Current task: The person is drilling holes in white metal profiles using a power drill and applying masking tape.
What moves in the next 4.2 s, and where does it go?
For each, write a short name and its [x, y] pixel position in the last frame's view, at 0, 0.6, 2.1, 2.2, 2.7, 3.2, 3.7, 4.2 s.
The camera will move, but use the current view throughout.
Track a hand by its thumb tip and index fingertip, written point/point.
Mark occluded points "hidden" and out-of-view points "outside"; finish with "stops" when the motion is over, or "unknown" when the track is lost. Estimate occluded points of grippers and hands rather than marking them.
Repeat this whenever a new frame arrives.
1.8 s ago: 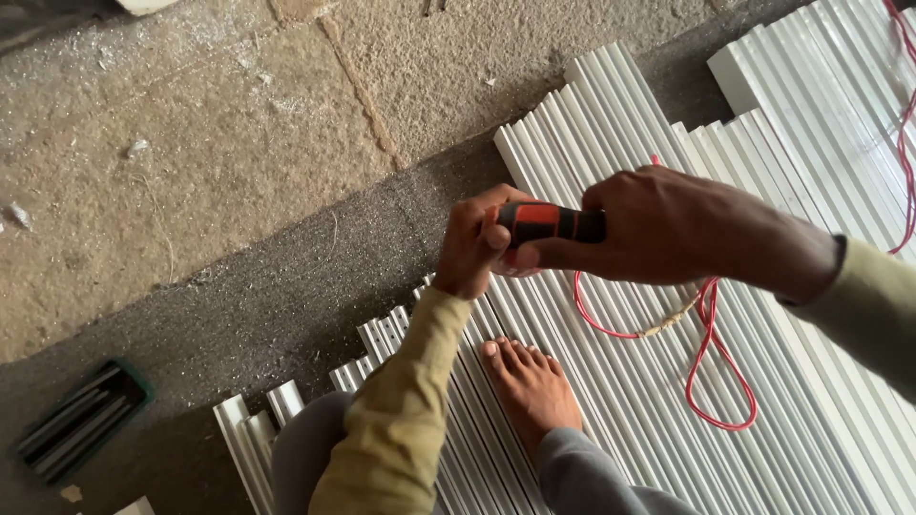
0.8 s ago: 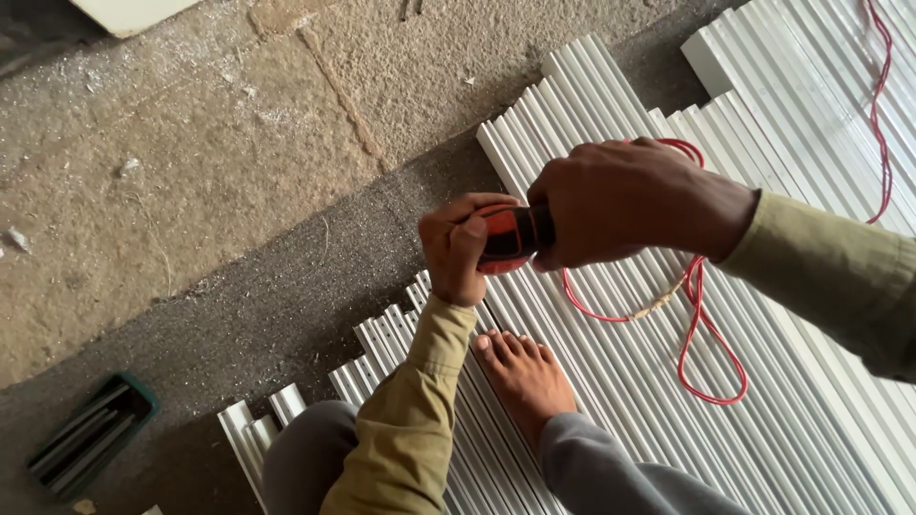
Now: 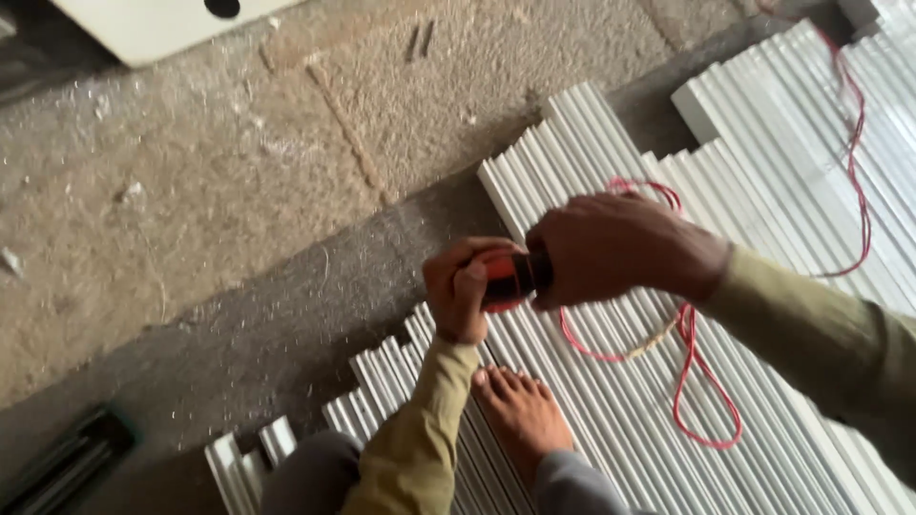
red and black corded power drill: [507, 276] [576, 276] [549, 256] [553, 257] [537, 251] [568, 235] [569, 242] [552, 235]
left hand: [475, 263]/[510, 245] [481, 241]/[507, 259] [527, 249]/[540, 265] [539, 249]/[557, 270] [505, 232]/[534, 248] [544, 218]/[568, 236] [544, 224]/[567, 249] [524, 217]/[545, 230]
right hand: [540, 304]/[557, 282] [607, 312]/[606, 262] [546, 240]/[570, 237] [542, 241]/[570, 240] [541, 265]/[564, 250] [570, 239]/[583, 223] [569, 242]/[585, 229] [548, 243]/[574, 236]

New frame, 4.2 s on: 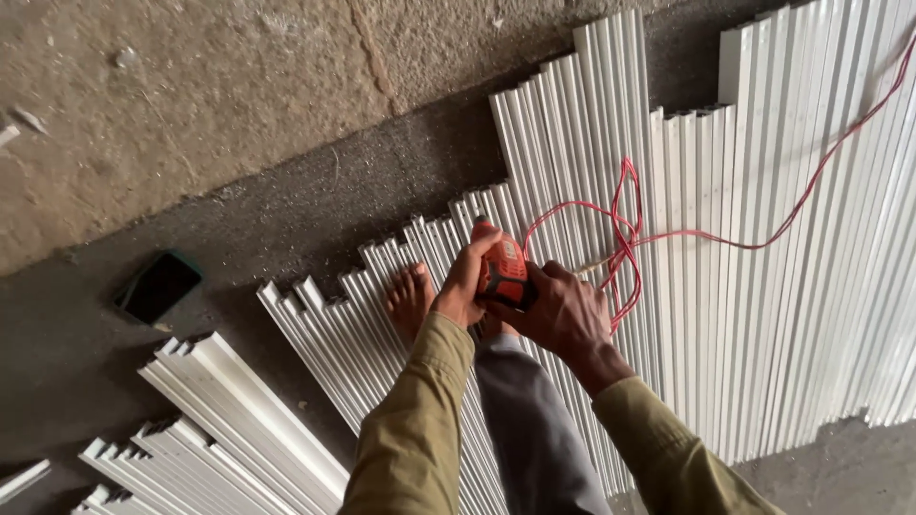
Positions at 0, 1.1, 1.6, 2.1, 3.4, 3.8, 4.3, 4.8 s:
left hand: [496, 231]/[511, 245] [500, 236]/[510, 249] [492, 231]/[512, 248] [482, 236]/[502, 247] [510, 248]/[515, 267] [505, 246]/[513, 260] [493, 243]/[501, 263] [506, 245]/[504, 253]
right hand: [486, 313]/[523, 278] [493, 313]/[524, 276] [490, 312]/[519, 275] [484, 314]/[515, 276] [488, 309]/[522, 294] [489, 308]/[523, 291] [480, 308]/[520, 296] [491, 316]/[526, 300]

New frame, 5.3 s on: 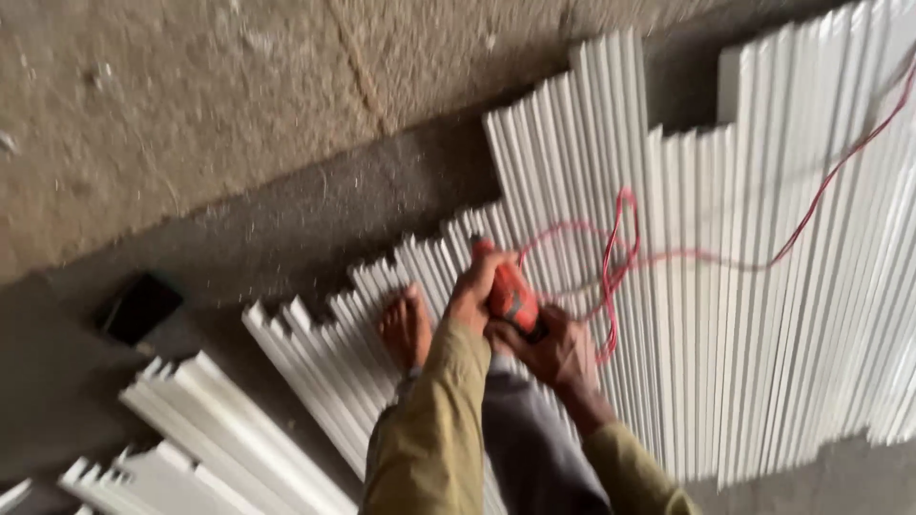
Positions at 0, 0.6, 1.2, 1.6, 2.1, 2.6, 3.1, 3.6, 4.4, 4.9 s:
red and black corded power drill: [511, 296] [504, 300] [513, 314] [516, 298] [514, 300] [500, 287] [510, 286] [511, 283] [534, 289] [536, 289]
left hand: [511, 253]/[508, 266] [503, 255]/[504, 263] [515, 269]/[519, 281] [518, 253]/[522, 264] [516, 250]/[510, 272] [491, 247]/[503, 262] [504, 243]/[508, 268] [499, 242]/[509, 261] [526, 246]/[529, 258] [525, 244]/[530, 257]
right hand: [490, 331]/[529, 322] [486, 336]/[521, 317] [497, 355]/[531, 324] [500, 334]/[530, 309] [494, 337]/[529, 296] [485, 325]/[518, 288] [501, 332]/[531, 289] [501, 327]/[527, 280] [522, 338]/[550, 294] [524, 333]/[552, 289]

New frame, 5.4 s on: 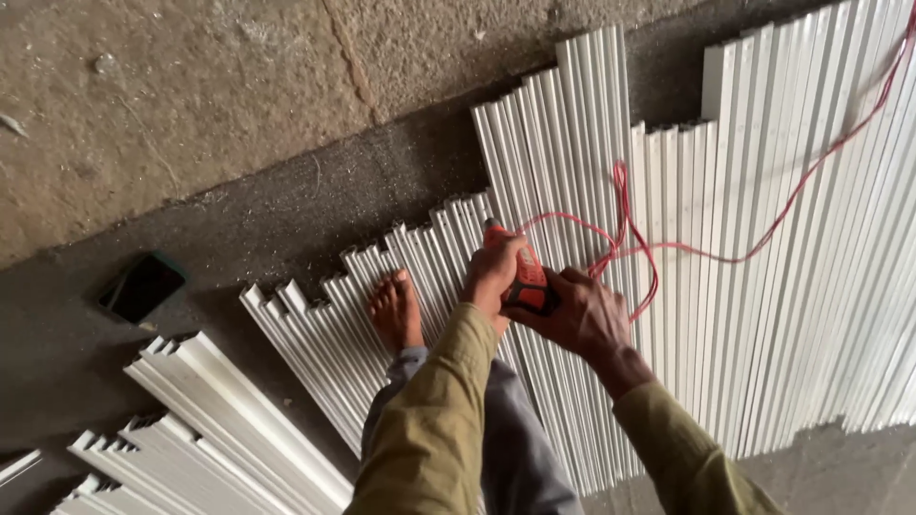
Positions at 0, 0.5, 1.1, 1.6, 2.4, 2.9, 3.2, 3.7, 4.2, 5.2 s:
red and black corded power drill: [525, 276] [521, 282] [522, 275] [512, 267] [540, 265] [562, 263] [548, 221] [548, 219] [537, 199] [535, 193]
left hand: [520, 237]/[520, 248] [517, 243]/[523, 257] [515, 233]/[513, 254] [505, 228]/[511, 252] [430, 242]/[434, 259] [553, 214]/[553, 214] [539, 181]/[549, 187] [539, 167]/[553, 178] [520, 163]/[542, 176] [518, 152]/[536, 178]
right hand: [508, 318]/[543, 286] [503, 328]/[534, 291] [505, 317]/[537, 280] [493, 315]/[521, 281] [484, 304]/[499, 285] [550, 326]/[582, 270] [531, 274]/[569, 228] [531, 264]/[563, 220] [528, 255]/[560, 196] [520, 250]/[555, 192]

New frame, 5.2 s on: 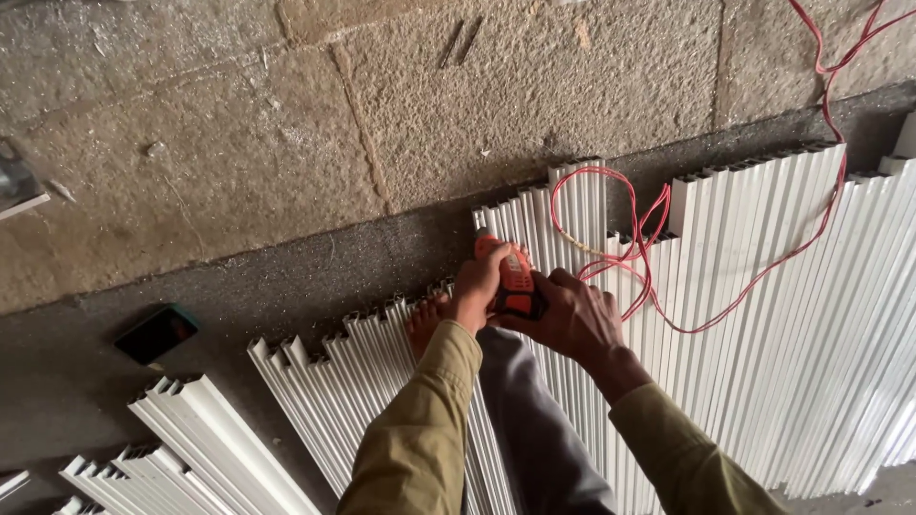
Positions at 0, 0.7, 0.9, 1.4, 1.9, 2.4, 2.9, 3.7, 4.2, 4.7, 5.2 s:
red and black corded power drill: [514, 282] [502, 284] [515, 302] [530, 298] [533, 293] [531, 286] [530, 281] [528, 282] [533, 282] stops
left hand: [504, 246]/[516, 265] [492, 249]/[515, 264] [512, 262]/[528, 273] [523, 261]/[534, 272] [526, 256]/[530, 265] [515, 251]/[525, 266] [512, 248]/[535, 263] [508, 248]/[527, 261] [519, 248]/[538, 258] [523, 243]/[533, 259] [524, 242]/[541, 258]
right hand: [496, 331]/[529, 285] [487, 330]/[521, 288] [506, 353]/[552, 306] [520, 347]/[566, 319] [522, 336]/[561, 314] [519, 327]/[565, 309] [523, 320]/[572, 293] [522, 328]/[572, 291] [525, 328]/[571, 303] [528, 320]/[574, 300] [529, 320]/[573, 295]

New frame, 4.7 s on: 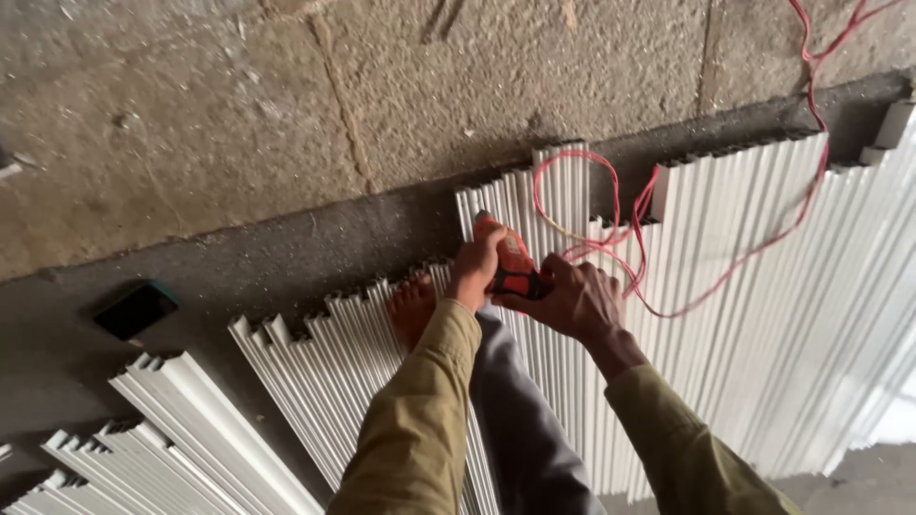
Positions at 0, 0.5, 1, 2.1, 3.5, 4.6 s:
left hand: [500, 226]/[512, 242] [501, 225]/[519, 242] [516, 224]/[517, 244] [502, 231]/[512, 247] [514, 228]/[521, 238] [527, 226]/[531, 240]
right hand: [501, 308]/[550, 286] [502, 308]/[549, 281] [496, 296]/[548, 279] [492, 305]/[537, 264] [502, 304]/[552, 280] [516, 311]/[563, 285]

